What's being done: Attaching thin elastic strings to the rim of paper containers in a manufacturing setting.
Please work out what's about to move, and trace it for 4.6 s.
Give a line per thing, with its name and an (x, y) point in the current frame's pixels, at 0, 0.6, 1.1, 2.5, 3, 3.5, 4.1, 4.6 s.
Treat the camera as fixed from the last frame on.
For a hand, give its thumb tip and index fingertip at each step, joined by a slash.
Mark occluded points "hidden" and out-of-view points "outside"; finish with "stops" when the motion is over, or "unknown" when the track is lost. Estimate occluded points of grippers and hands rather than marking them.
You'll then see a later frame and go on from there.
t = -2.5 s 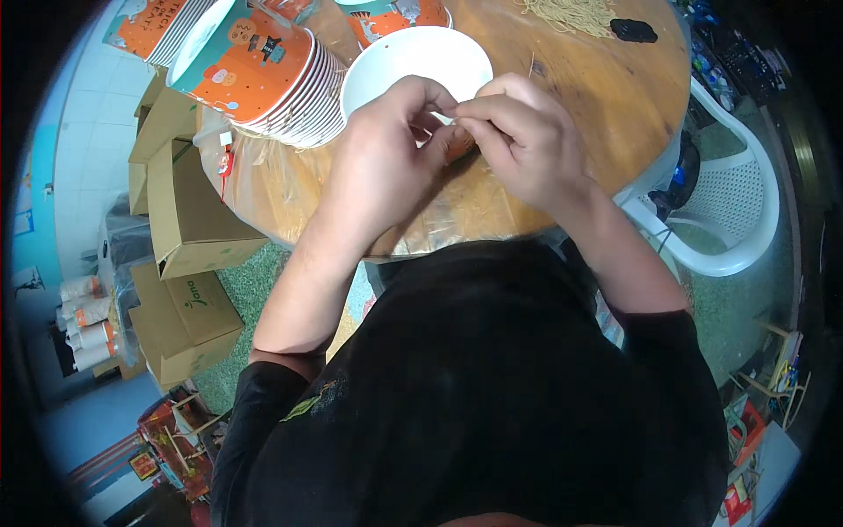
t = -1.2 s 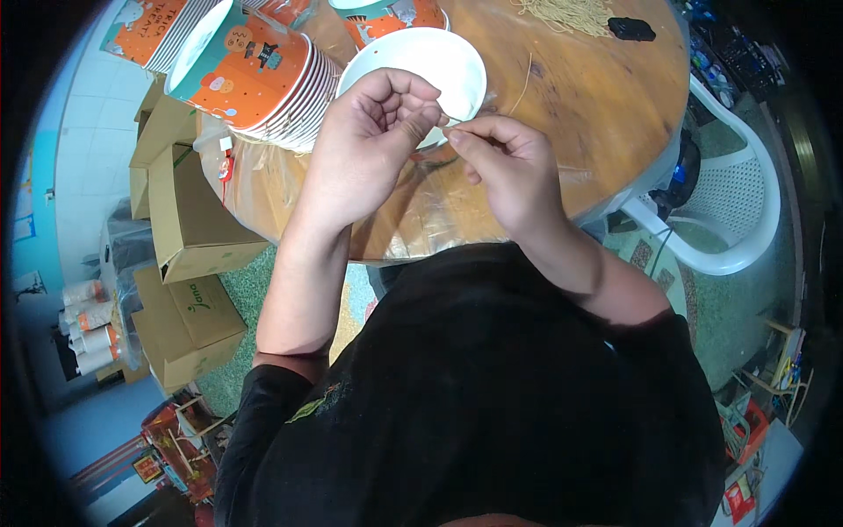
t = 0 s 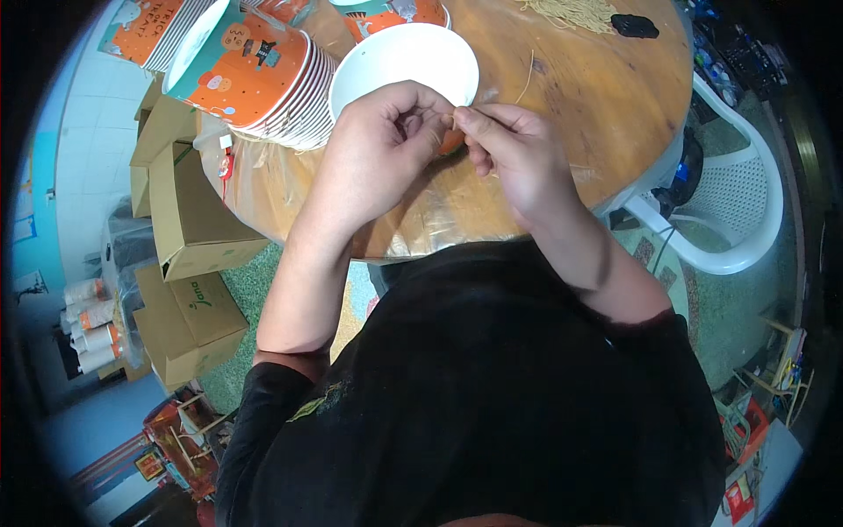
orange and teal paper bucket: (404, 76) (405, 76) (406, 78) (420, 77) (390, 98) (401, 95) (421, 94) (411, 92)
thin beige string: (460, 116) (454, 120) (471, 123) (470, 173) (445, 142) (458, 102) (494, 98) (489, 103)
left hand: (439, 126)/(442, 118) (442, 119)/(443, 109) (442, 119)/(454, 113) (457, 148)/(449, 134) (386, 163)/(376, 160) (343, 137)/(337, 104) (464, 174)/(458, 131) (477, 190)/(484, 154)
right hand: (460, 112)/(446, 122) (457, 129)/(461, 121) (466, 132)/(473, 124) (483, 184)/(491, 187) (524, 140)/(520, 126) (585, 91)/(584, 88) (581, 109)/(551, 117) (534, 134)/(501, 144)

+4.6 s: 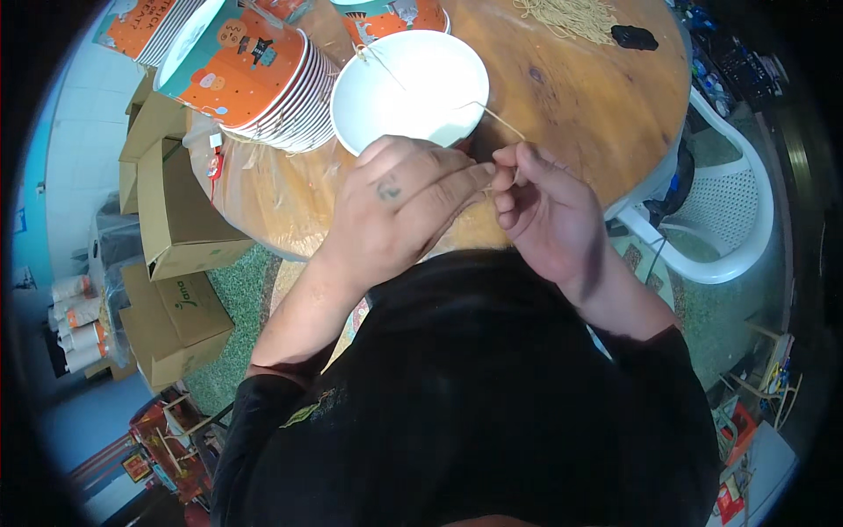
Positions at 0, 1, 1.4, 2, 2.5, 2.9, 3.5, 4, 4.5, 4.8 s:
orange and teal paper bucket: (410, 97) (410, 97) (415, 90) (411, 88) (411, 87) (410, 84) (413, 82) stops
thin beige string: (490, 113) (463, 147) (478, 117) (480, 112) (482, 110) (482, 110) (491, 90) (471, 112) stops
left hand: (474, 201)/(484, 166) (471, 201)/(464, 183) (449, 143)/(440, 130) (438, 136)/(453, 129) (436, 135)/(454, 129) (436, 134)/(448, 131) (444, 129)/(441, 126) (463, 125)/(456, 117) (468, 123)/(461, 110) (464, 130)/(468, 94)
right hand: (534, 146)/(500, 155) (471, 206)/(468, 179) (522, 133)/(521, 136) (468, 162)/(474, 155) (467, 154)/(476, 150) (464, 148)/(476, 145) (513, 117)/(526, 109) (484, 126)/(484, 125) (471, 128)/(484, 117) (480, 122)/(498, 120)

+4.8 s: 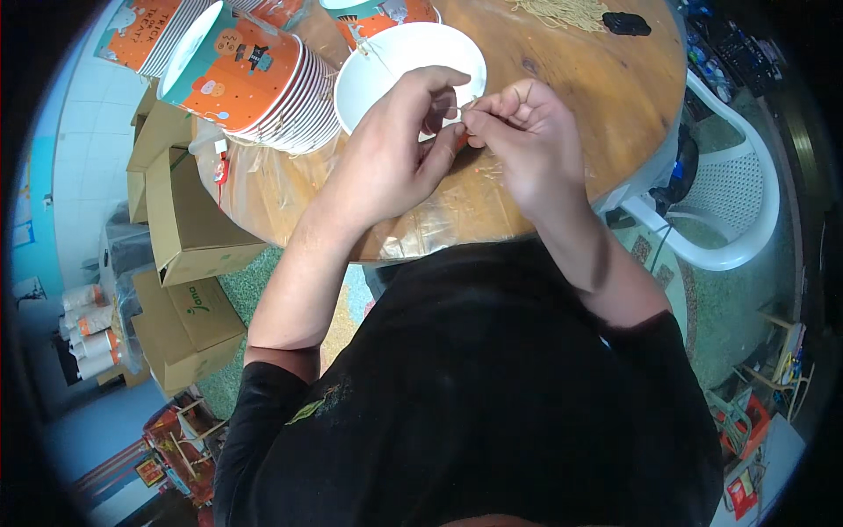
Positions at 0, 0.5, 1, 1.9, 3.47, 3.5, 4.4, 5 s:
orange and teal paper bucket: (410, 76) (408, 74) (406, 74) (407, 75) (397, 81) stops
thin beige string: (464, 107) (474, 102) (466, 111) (452, 128) (470, 83) (471, 80) (461, 126) (466, 137)
left hand: (456, 120)/(458, 85) (462, 127)/(460, 114) (449, 114)/(444, 114) (447, 94)/(450, 76) (471, 87)/(471, 59) (472, 86)/(473, 58) (451, 138)/(458, 120) (459, 128)/(453, 124)
right hand: (472, 112)/(489, 109) (475, 118)/(488, 106) (482, 119)/(488, 113) (468, 145)/(474, 141) (460, 109)/(448, 106) (459, 111)/(446, 108) (474, 114)/(459, 114) (480, 131)/(468, 124)

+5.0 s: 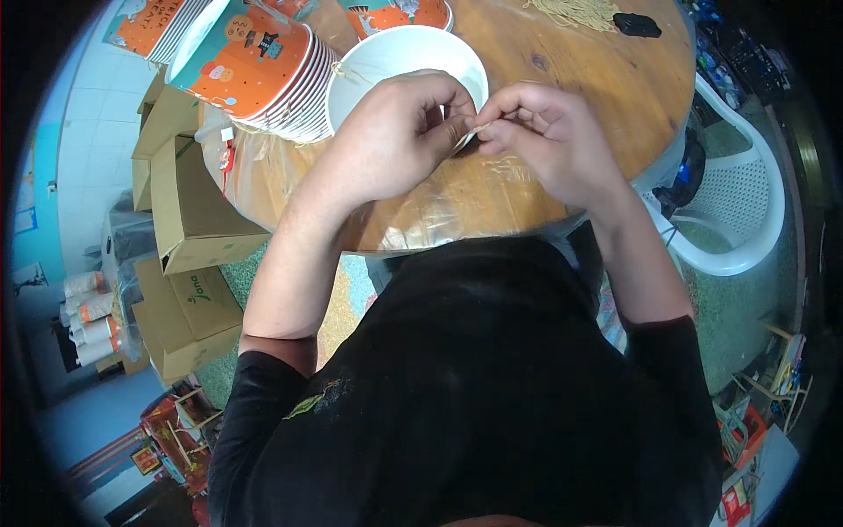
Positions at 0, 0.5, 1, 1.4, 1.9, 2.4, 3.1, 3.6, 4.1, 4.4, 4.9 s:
orange and teal paper bucket: (407, 76) (405, 77) (409, 88) (408, 86) (407, 88) (403, 89) (411, 91) outside (201, 43) (227, 59) (232, 53)
thin beige string: (474, 129) (471, 127) (478, 119) (474, 128) (476, 125) (469, 137) (444, 112) hidden hidden hidden hidden
left hand: (467, 120)/(461, 117) (467, 117)/(464, 115) (468, 105)/(473, 103) (472, 117)/(472, 120) (472, 121)/(476, 120) (450, 110)/(446, 115) (449, 144)/(430, 116) (234, 90)/(237, 87) (221, 136)/(231, 127) (275, 150)/(286, 138) (401, 150)/(395, 136)
right hand: (488, 123)/(476, 117) (483, 130)/(484, 117) (486, 119)/(493, 115) (480, 128)/(489, 126) (476, 129)/(486, 126) (488, 147)/(501, 145) (483, 137)/(501, 91) (347, 46)/outside (162, 61)/(175, 2) (183, 79)/(192, 21) (369, 20)/outside

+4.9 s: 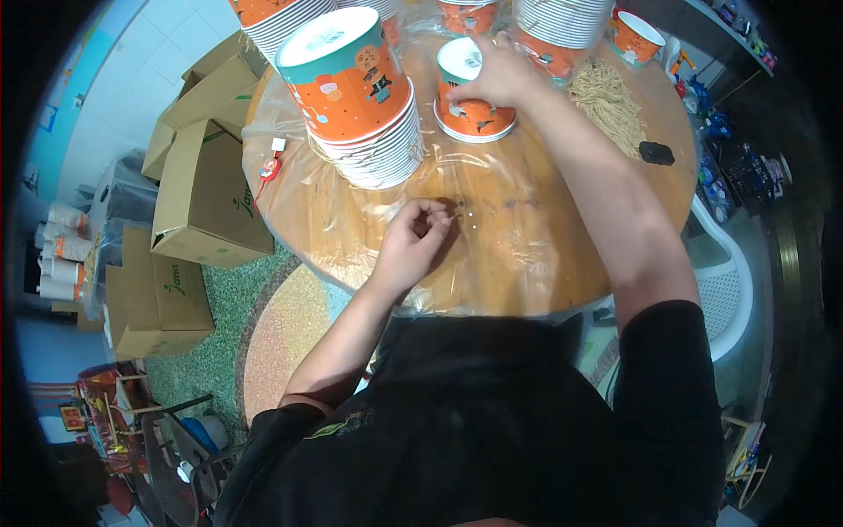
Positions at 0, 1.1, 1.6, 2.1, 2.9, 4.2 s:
orange and teal paper bucket: (474, 87) (510, 98) (601, 95) (552, 155) (513, 179) (494, 181)
short stack of orange paper buckets: (476, 121) (478, 110) (494, 102) (467, 68) (462, 85) (462, 85)
left hand: (449, 222)/(446, 208) (465, 117)/(473, 128) (481, 97)/(466, 102) (511, 84)/(502, 75) (469, 236)/(488, 234) (502, 273)/(505, 257)
right hand: (453, 95)/(479, 31) (533, 73)/(556, 68) (670, 129)/(626, 98) (609, 193)/(559, 165) (504, 258)/(559, 172) (589, 181)/(591, 174)

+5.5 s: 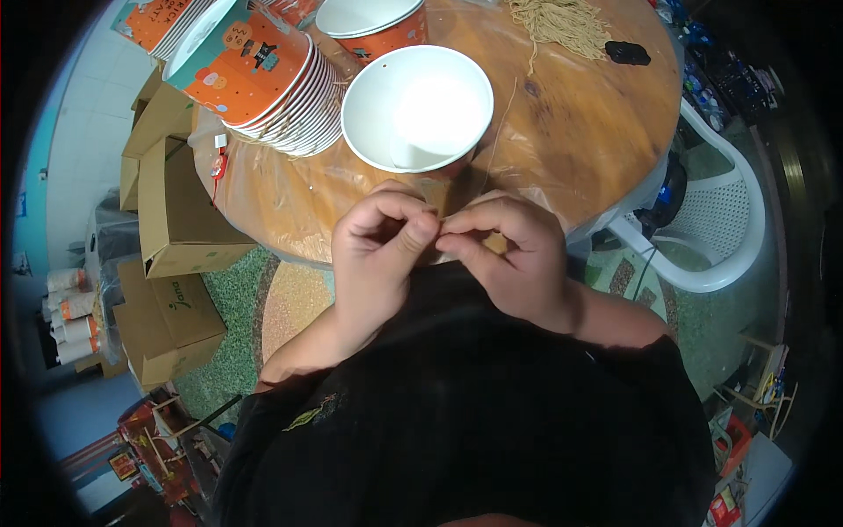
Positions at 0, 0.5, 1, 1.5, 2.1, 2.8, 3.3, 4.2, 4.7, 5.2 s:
thin beige string: (497, 145) (489, 152) (489, 150) (504, 156) (505, 152) (510, 143) (510, 143) (510, 143) (511, 135) (508, 134)
left hand: (436, 220)/(430, 215) (397, 200)/(418, 178) (444, 231)/(440, 218) (444, 230)/(438, 221) (451, 207)/(432, 180) (444, 165)/(455, 139) (455, 168)/(457, 141) (437, 148)/(447, 142) (438, 130)/(434, 122) (451, 144)/(443, 148)
right hand: (442, 241)/(453, 222) (444, 225)/(445, 223) (443, 235)/(444, 227) (453, 228)/(450, 223) (473, 200)/(483, 197) (473, 167)/(482, 163) (471, 164)/(480, 161) (463, 162)/(469, 156) stops

